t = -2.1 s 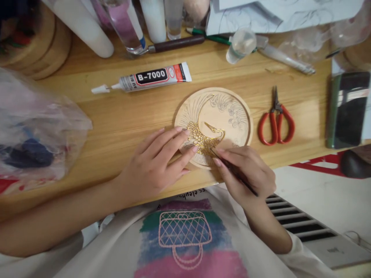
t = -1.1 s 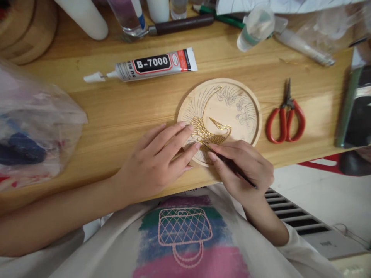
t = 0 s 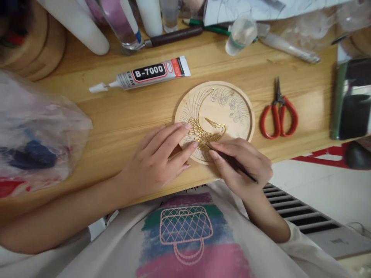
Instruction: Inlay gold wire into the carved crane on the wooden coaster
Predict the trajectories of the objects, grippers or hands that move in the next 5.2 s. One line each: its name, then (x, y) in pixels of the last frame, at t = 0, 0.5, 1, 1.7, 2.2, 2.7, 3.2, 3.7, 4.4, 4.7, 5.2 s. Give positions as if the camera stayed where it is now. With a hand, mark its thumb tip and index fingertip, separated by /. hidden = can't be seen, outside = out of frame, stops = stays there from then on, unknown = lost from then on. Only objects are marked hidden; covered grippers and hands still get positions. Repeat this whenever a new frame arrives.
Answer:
round wooden coaster with crane design: (214, 123) (214, 123) (216, 124) (215, 124) (215, 124) (215, 126) (209, 133) (197, 133) (192, 117) (189, 114) (189, 114)
black tweezers: (233, 162) (247, 160) (246, 161) (243, 161) (243, 161) (258, 160) (261, 149) (255, 133) (260, 125) stops
left hand: (188, 159)/(195, 144) (189, 163)/(195, 143) (187, 163)/(198, 140) (187, 160)/(192, 145) (186, 160)/(191, 145) (176, 148)/(190, 130) (187, 163)/(189, 159) (194, 163)/(187, 157) (194, 153)/(195, 126) (189, 153)/(197, 134) (192, 157)/(198, 138)
right hand: (210, 156)/(209, 147) (225, 149)/(230, 143) (225, 149)/(230, 143) (224, 150)/(227, 145) (223, 150)/(227, 145) (243, 144)/(249, 139) (255, 135)/(250, 130) (244, 126)/(236, 121) (241, 113)/(240, 109) stops

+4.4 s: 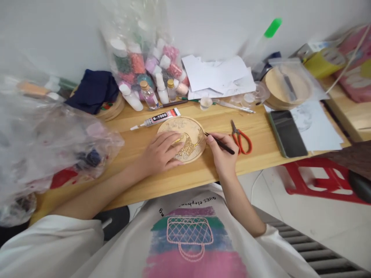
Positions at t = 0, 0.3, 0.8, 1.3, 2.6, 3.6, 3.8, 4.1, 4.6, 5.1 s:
black tweezers: (220, 144) (219, 143) (219, 144) (219, 146) (205, 164) (206, 163) (208, 161) (212, 156) (209, 161) (205, 163)
left hand: (183, 163)/(184, 145) (180, 164)/(185, 150) (182, 167)/(187, 154) (182, 166)/(187, 154) (183, 165)/(188, 153) (182, 166)/(188, 153) (180, 163)/(187, 151) (179, 158)/(185, 147) (178, 161)/(183, 154) (180, 164)/(185, 155)
right hand: (208, 137)/(209, 135) (207, 137)/(209, 134) (208, 137)/(209, 135) (208, 141)/(209, 137) (194, 162)/(191, 154) (195, 160)/(192, 154) (198, 159)/(197, 153) (205, 159)/(207, 145) (200, 161)/(198, 156) (198, 160)/(194, 156)

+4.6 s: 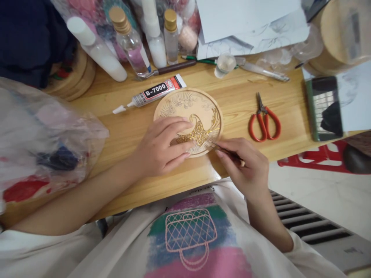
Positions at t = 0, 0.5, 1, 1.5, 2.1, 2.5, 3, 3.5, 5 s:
black tweezers: (230, 154) (223, 156) (221, 154) stops
right hand: (217, 153)/(214, 147) (213, 151)/(208, 147) (212, 149)/(208, 147) (211, 148)/(209, 145) (211, 149)/(207, 146) stops

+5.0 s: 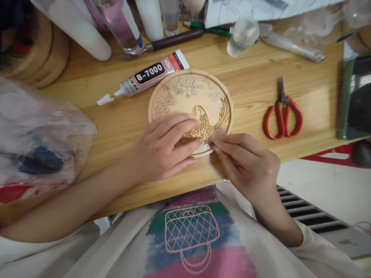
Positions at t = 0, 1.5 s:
left hand: (193, 158)/(200, 142) (191, 151)/(201, 133)
right hand: (218, 149)/(210, 146) (224, 144)/(218, 139)

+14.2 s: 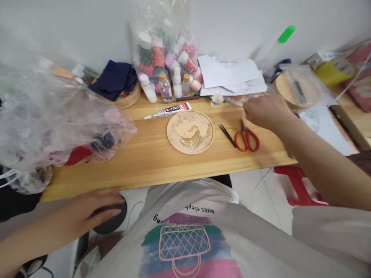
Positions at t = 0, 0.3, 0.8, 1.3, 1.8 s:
small piece of gold wire: hidden (213, 162) (188, 160) (187, 163) (188, 156)
left hand: (117, 207)/(124, 200) (169, 155)/(172, 159) (188, 150)/(188, 156) (186, 152)/(187, 157) (188, 156)/(188, 159)
right hand: (244, 104)/(253, 114) (212, 154)/(214, 156) (187, 163)/(188, 164) (186, 164)/(184, 164) (189, 162)/(186, 160)

